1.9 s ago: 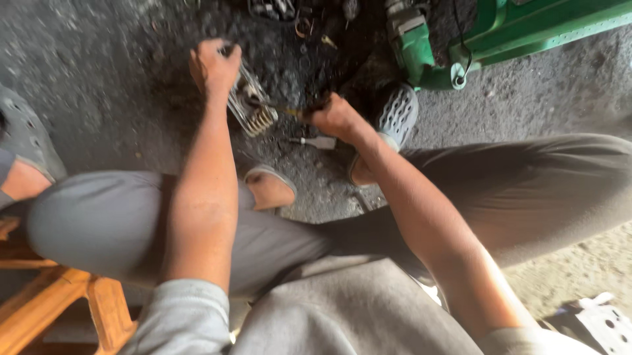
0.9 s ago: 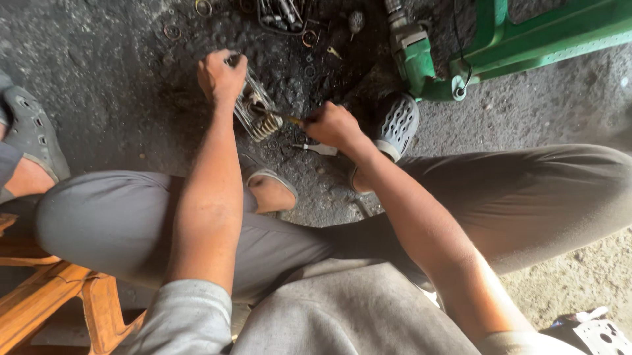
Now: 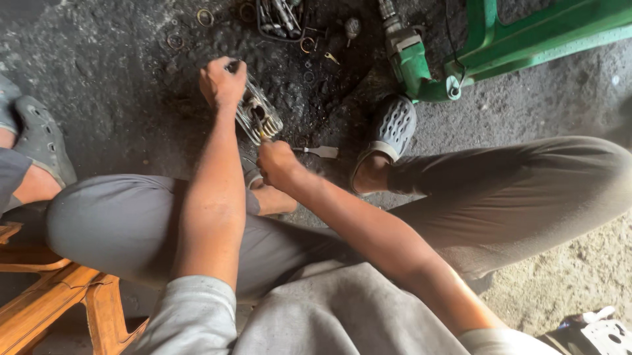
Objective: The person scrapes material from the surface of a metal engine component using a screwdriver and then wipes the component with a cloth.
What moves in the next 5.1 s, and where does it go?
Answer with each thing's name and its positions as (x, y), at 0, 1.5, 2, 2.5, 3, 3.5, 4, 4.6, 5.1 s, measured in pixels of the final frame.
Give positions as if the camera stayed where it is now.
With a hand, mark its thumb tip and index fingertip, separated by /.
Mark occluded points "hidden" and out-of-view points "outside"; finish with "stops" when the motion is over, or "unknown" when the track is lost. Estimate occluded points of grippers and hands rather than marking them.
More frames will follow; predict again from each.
finned metal engine cylinder head: (253, 105) (250, 104) (249, 105) (272, 111) (280, 117) (279, 120) (284, 123) (285, 115) (273, 121)
yellow and black screwdriver: (265, 138) (277, 148) (281, 141) (293, 130) (308, 117) hidden hidden hidden (300, 118)
left hand: (243, 64)/(235, 62) (238, 61)/(229, 62) (237, 62)/(228, 62) (264, 66)/(258, 70) (280, 76)/(271, 74) (275, 77)/(265, 72) (265, 75)/(260, 70) (277, 78)/(268, 73) (265, 77)/(260, 73)
right hand: (262, 147)/(260, 158) (278, 150)/(283, 162) (283, 148)/(293, 152) (295, 100)/(301, 111) (315, 118)/(318, 108) (309, 144)/(311, 144) (268, 101)/(268, 88) (272, 145)/(281, 144) (303, 120)/(308, 108)

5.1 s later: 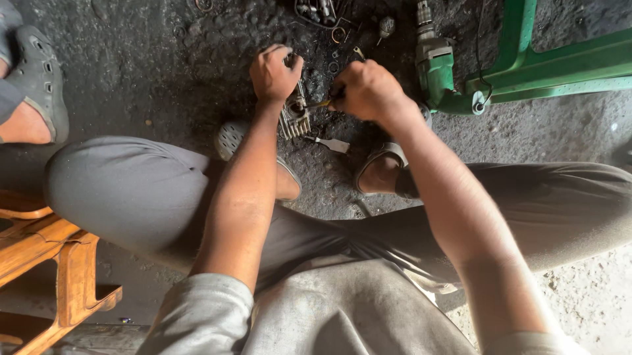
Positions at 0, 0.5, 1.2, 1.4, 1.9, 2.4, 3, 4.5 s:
finned metal engine cylinder head: (293, 103) (296, 100) (295, 102) (297, 98) (308, 104) (291, 90) (281, 88) (283, 84)
yellow and black screwdriver: (327, 103) (323, 103) (339, 104) (324, 103) (349, 113) (338, 112) (332, 106) (311, 122)
left hand: (294, 56)/(289, 51) (297, 52)/(291, 46) (298, 54)/(291, 49) (298, 55)/(290, 50) (314, 59)/(304, 58) (286, 49)/(283, 46) (266, 44)/(259, 44) (276, 39)/(267, 41)
right hand: (330, 105)/(337, 94) (339, 96)/(344, 91) (346, 101)/(352, 92) (338, 101)/(344, 102) (353, 114)/(358, 106) (345, 114)/(350, 114) (335, 104)/(349, 97) (311, 127)/(309, 136)

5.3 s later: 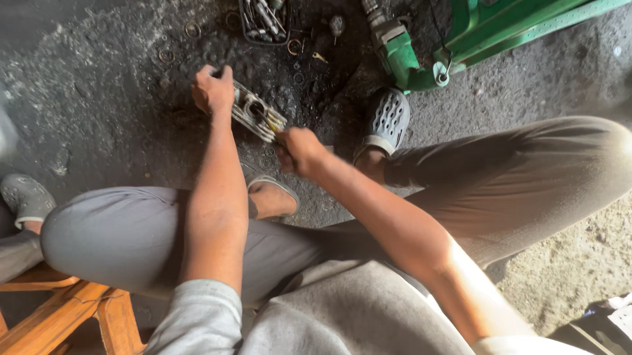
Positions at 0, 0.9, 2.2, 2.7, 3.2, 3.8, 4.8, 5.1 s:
yellow and black screwdriver: (276, 132) (280, 138) (279, 142) (278, 138) (277, 133) (289, 122) (292, 124) (283, 127)
right hand: (277, 133)/(276, 146) (286, 149)/(294, 155) (284, 150)/(291, 162) (284, 147)/(290, 167) (278, 135)/(290, 154) (287, 132)/(295, 132) (295, 124)/(309, 134) (283, 133)/(295, 139)

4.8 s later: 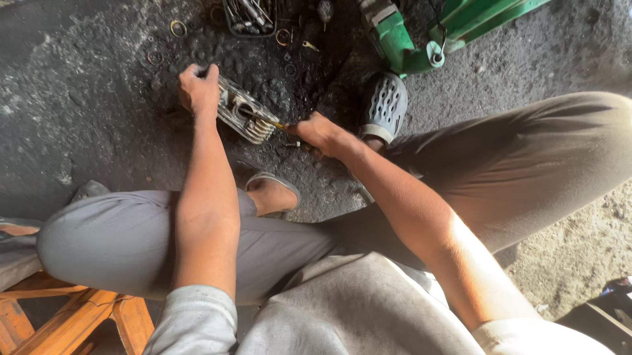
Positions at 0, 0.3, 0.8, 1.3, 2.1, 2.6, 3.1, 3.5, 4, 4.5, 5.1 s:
finned metal engine cylinder head: (236, 106) (240, 109) (239, 108) (240, 108) (240, 108) (239, 106) (241, 109) (239, 106) (241, 109) (260, 116) (268, 115)
yellow and black screwdriver: (282, 126) (274, 129) (278, 137) (274, 137) (278, 137) (278, 135) (287, 139) (280, 139) (283, 133) (271, 110) (267, 132)
left hand: (213, 67)/(207, 72) (216, 67)/(208, 70) (215, 67)/(208, 72) (215, 69)/(207, 75) (213, 69)/(211, 77) (218, 66)/(211, 71) (219, 66)/(213, 71) (218, 66)/(212, 73) (216, 68)/(210, 73) (241, 73)/(233, 76) (246, 70)/(243, 78)
right hand: (286, 126)/(301, 135) (274, 135)/(287, 141) (283, 139)/(297, 153) (275, 146)/(288, 161) (280, 140)/(291, 157) (282, 145)/(296, 155) (292, 149)/(303, 145) (283, 144)/(294, 156) (289, 140)/(300, 138) (274, 97)/(280, 95) (290, 118)/(287, 117)

